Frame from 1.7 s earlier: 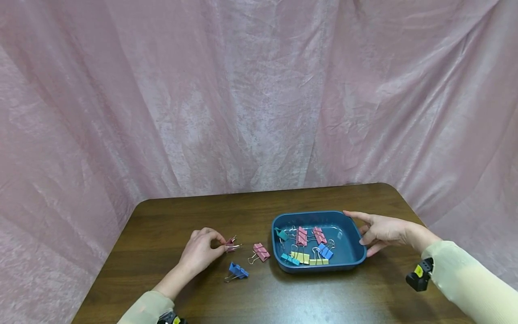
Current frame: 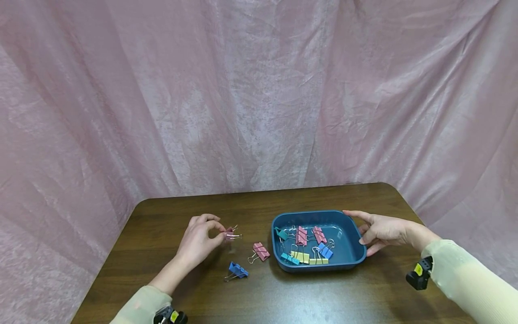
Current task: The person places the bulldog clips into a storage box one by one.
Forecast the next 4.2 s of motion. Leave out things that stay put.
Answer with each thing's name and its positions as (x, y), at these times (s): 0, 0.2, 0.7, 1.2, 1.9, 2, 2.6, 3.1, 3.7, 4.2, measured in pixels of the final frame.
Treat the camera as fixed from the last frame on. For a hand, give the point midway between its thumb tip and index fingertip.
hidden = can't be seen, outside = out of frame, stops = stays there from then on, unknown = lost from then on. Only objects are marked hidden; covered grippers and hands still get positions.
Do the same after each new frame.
pink bulldog clip: (230, 234) (231, 231) (235, 225) (247, 222) (262, 220) (264, 220) (275, 217) (287, 217) (295, 220) (302, 221)
left hand: (223, 233) (224, 230) (229, 225) (241, 221) (255, 219) (257, 218) (268, 215) (280, 215) (288, 217) (296, 219)

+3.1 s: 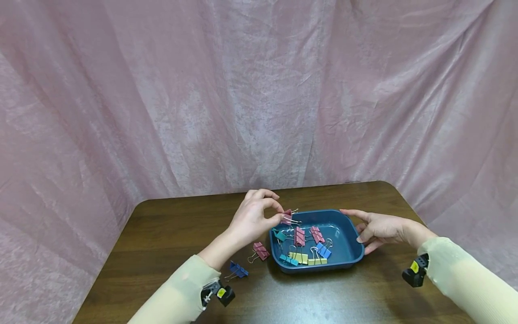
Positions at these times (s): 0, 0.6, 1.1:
pink bulldog clip: (287, 217) (294, 219) (302, 220)
left hand: (279, 214) (287, 216) (295, 219)

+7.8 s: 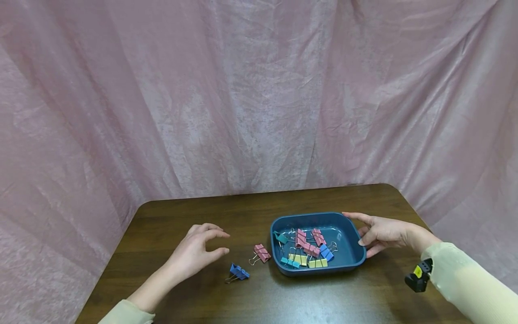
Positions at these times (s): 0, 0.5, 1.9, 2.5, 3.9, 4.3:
blue bulldog clip: (239, 272) (239, 272) (241, 273) (239, 261) (246, 237) (254, 234)

